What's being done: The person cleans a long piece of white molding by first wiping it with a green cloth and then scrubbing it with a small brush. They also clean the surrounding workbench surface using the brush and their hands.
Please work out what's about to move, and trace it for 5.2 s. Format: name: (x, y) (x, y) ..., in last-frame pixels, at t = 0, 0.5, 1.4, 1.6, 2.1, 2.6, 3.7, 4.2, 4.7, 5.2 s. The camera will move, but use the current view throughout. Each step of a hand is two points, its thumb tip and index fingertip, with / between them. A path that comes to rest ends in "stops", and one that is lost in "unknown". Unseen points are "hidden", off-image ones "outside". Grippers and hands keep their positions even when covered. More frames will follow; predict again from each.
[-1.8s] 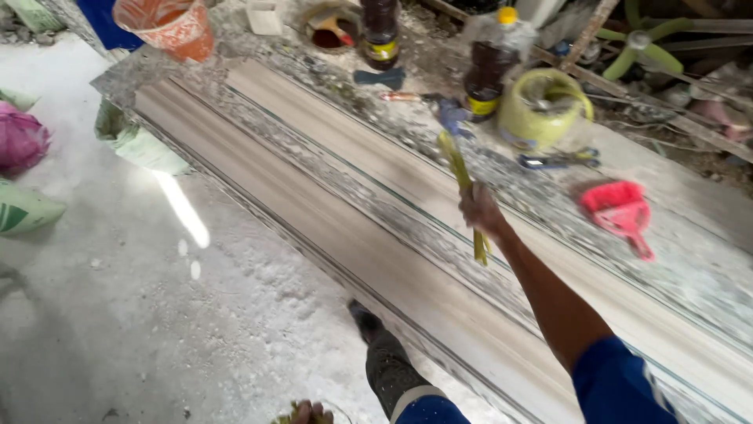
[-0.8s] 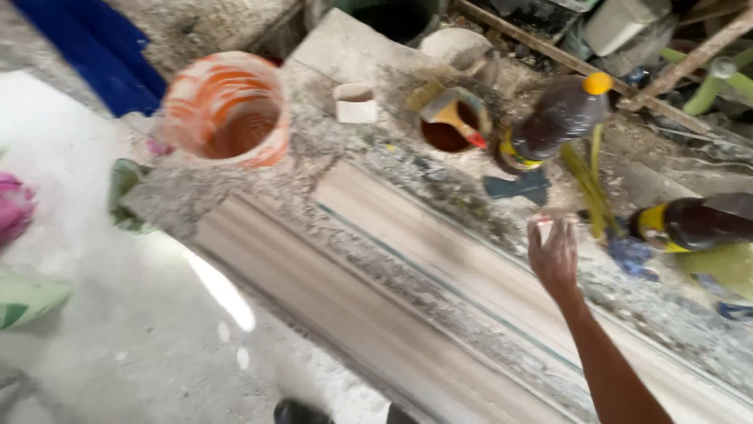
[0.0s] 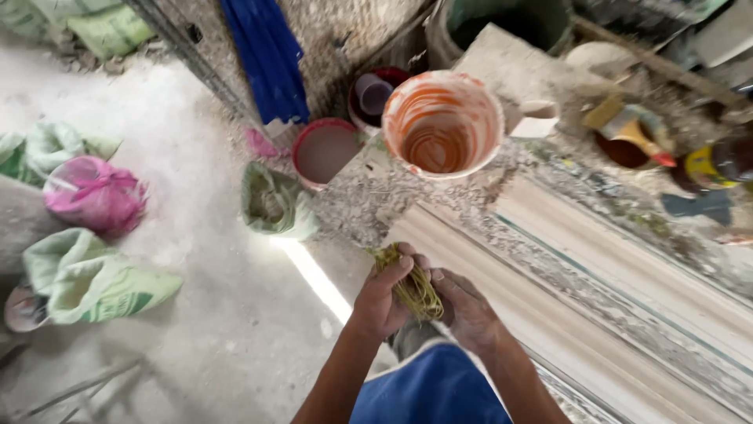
coiled bundle of yellow-green string: (408, 284) (378, 167) (266, 65) (252, 72) (299, 30) (375, 76) (362, 122) (358, 112) (354, 107) (338, 116)
thin loop of string: hidden (392, 130) outside outside outside outside stops
left hand: (405, 265)/(408, 254) (374, 153)/(379, 145) (263, 49)/(271, 48) (243, 53)/(252, 54) (287, 13)/(297, 14) (359, 63)/(368, 67) (361, 120)/(383, 105) (356, 99)/(383, 93) (356, 96)/(379, 93) (331, 113)/(366, 82)
right hand: (450, 271)/(420, 274) (421, 163)/(424, 161) outside outside (315, 37)/(297, 37) (387, 73)/(389, 69) (348, 140)/(364, 137) (390, 130)/(378, 131) (362, 110)/(370, 99) (335, 139)/(370, 112)

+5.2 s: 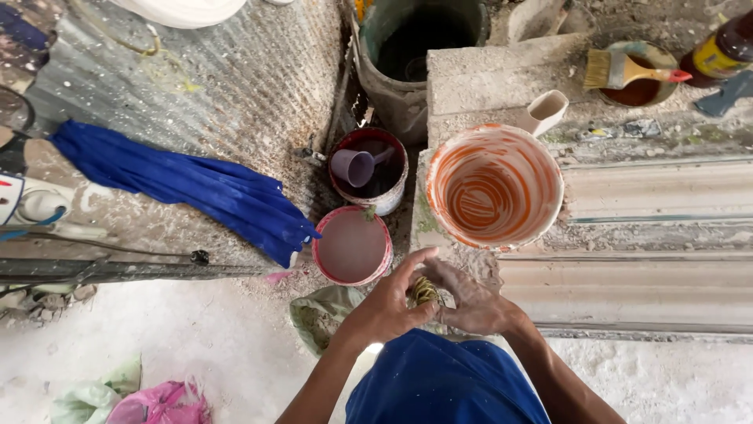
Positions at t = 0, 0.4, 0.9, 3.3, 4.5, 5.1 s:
coiled bundle of yellow-green string: (424, 291) (389, 278) (260, 112) hidden hidden hidden
plaster-coated orange bucket: (493, 187) (493, 187) (493, 187) (493, 187) (501, 43) (498, 68)
left hand: (436, 307)/(433, 246) (387, 277)/(373, 234) (346, 326)/(329, 300) unknown
right hand: (429, 310)/(431, 253) (401, 284)/(405, 284) (263, 109)/(274, 131) (547, 388)/(559, 386) outside outside

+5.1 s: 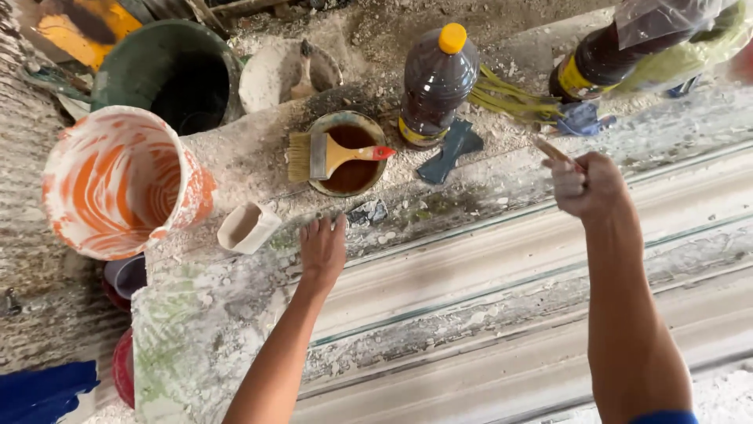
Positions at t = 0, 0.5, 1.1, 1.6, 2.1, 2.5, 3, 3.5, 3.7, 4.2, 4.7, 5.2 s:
scraper with reddish wooden handle: (561, 159) (370, 414) outside outside outside outside outside outside outside outside outside outside
scraper with yellow and black handle: (353, 217) (226, 368) outside outside outside outside outside outside outside outside outside outside
left hand: (337, 240)/(339, 218) (228, 372)/(239, 360) outside outside outside outside outside outside outside outside outside outside
right hand: (572, 160)/(546, 161) (426, 420)/(397, 404) outside outside outside outside outside outside outside outside outside outside

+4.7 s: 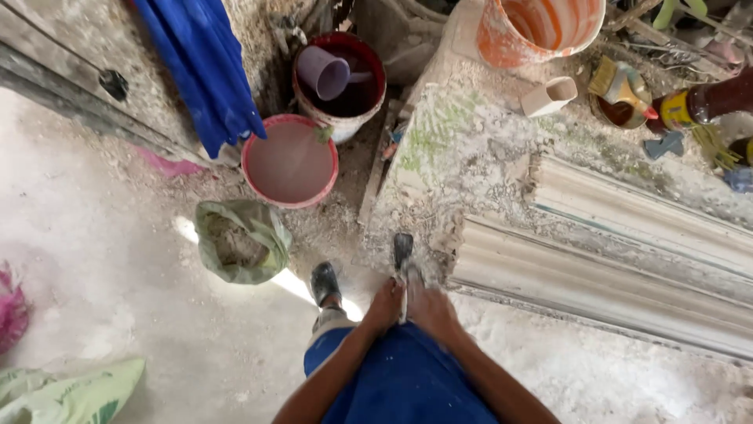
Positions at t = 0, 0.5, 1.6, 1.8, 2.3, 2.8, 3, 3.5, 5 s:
scraper with reddish wooden handle: (415, 280) (421, 243) (400, 240) (398, 230) (426, 223) (419, 247) (421, 258) (408, 265) (409, 246)
scraper with yellow and black handle: (401, 267) (396, 263) (363, 225) (368, 222) (380, 236) (404, 264) (403, 262) (400, 264) (395, 263)
left hand: (399, 278)/(400, 282) (389, 276)/(389, 278) (360, 227)/(346, 225) (363, 227)/(352, 223) (374, 261)/(367, 256) (404, 273)/(409, 275) (402, 271)/(408, 273) (401, 269)/(407, 273) (396, 272)/(400, 276)
right hand: (413, 247)/(414, 234) (418, 247)/(422, 233) (407, 262)/(394, 237) (407, 259)/(396, 225) (417, 238)/(420, 219) (412, 264)/(416, 255) (408, 265)/(416, 253) (410, 277)/(408, 250) (399, 262)/(406, 255)

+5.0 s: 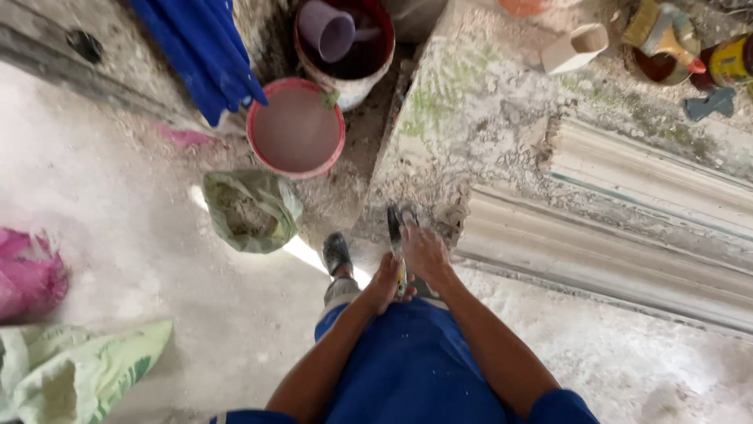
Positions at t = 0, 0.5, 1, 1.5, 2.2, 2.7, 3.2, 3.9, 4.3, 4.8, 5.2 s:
scraper with reddish wooden handle: (411, 226) (411, 239) (397, 243) (410, 228) (379, 242) (399, 222) (402, 225) (388, 235) (407, 220) (386, 241) (418, 227)
scraper with yellow and black handle: (397, 244) (380, 246) (371, 221) (374, 223) (378, 235) (373, 239) (375, 239) (378, 229) (379, 238) stops
left hand: (397, 253)/(402, 257) (371, 250)/(363, 252) (365, 211)/(358, 207) (355, 227)/(348, 226) (366, 251)/(365, 260) (357, 243)/(371, 254) (355, 245)/(363, 257) (362, 245)/(360, 246) (364, 245)/(365, 262) (359, 243)/(373, 264) (364, 256)/(366, 262)
right hand: (401, 243)/(408, 236) (407, 255)/(406, 232) (403, 255)/(391, 230) (400, 236)/(406, 223) (390, 250)/(390, 237) (402, 244)/(401, 227) (390, 236)/(402, 233) (391, 239)/(400, 229) (394, 228)/(405, 217) (393, 245)/(400, 231) (406, 238)/(416, 226)

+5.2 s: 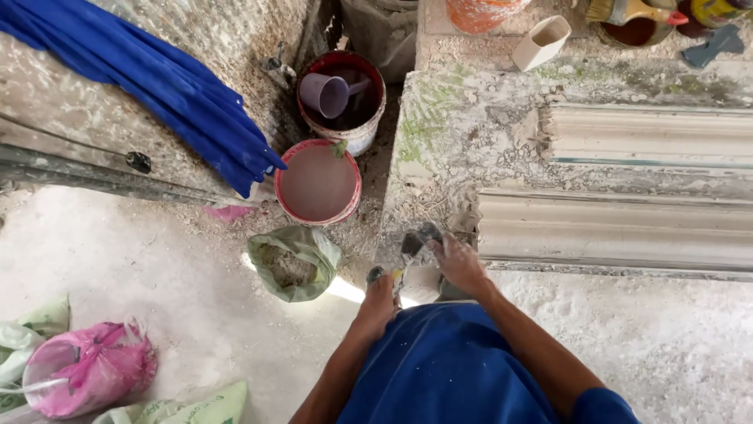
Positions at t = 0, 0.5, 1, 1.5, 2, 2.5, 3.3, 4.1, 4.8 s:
scraper with reddish wooden handle: (434, 239) (434, 248) (426, 246) (415, 256) (409, 250) (464, 245) (731, 171) (652, 123) (645, 182)
scraper with yellow and black handle: (401, 263) (403, 271) (402, 267) (395, 270) (394, 256) (412, 258) outside (659, 84) (622, 45)
left hand: (390, 279)/(394, 284) (392, 287)/(385, 279) (388, 270)/(397, 280) (383, 265)/(392, 277) (383, 265)/(392, 274) (390, 266)/(407, 279) (621, 199)/(601, 184) (525, 245)/(513, 239) (532, 269)/(517, 254)
right hand: (425, 252)/(433, 239) (429, 262)/(429, 246) (427, 260)/(431, 243) (421, 265)/(430, 252) (419, 260)/(424, 249) (455, 253)/(462, 259) (730, 146)/(711, 159) (638, 116)/(635, 131) (646, 166)/(630, 170)

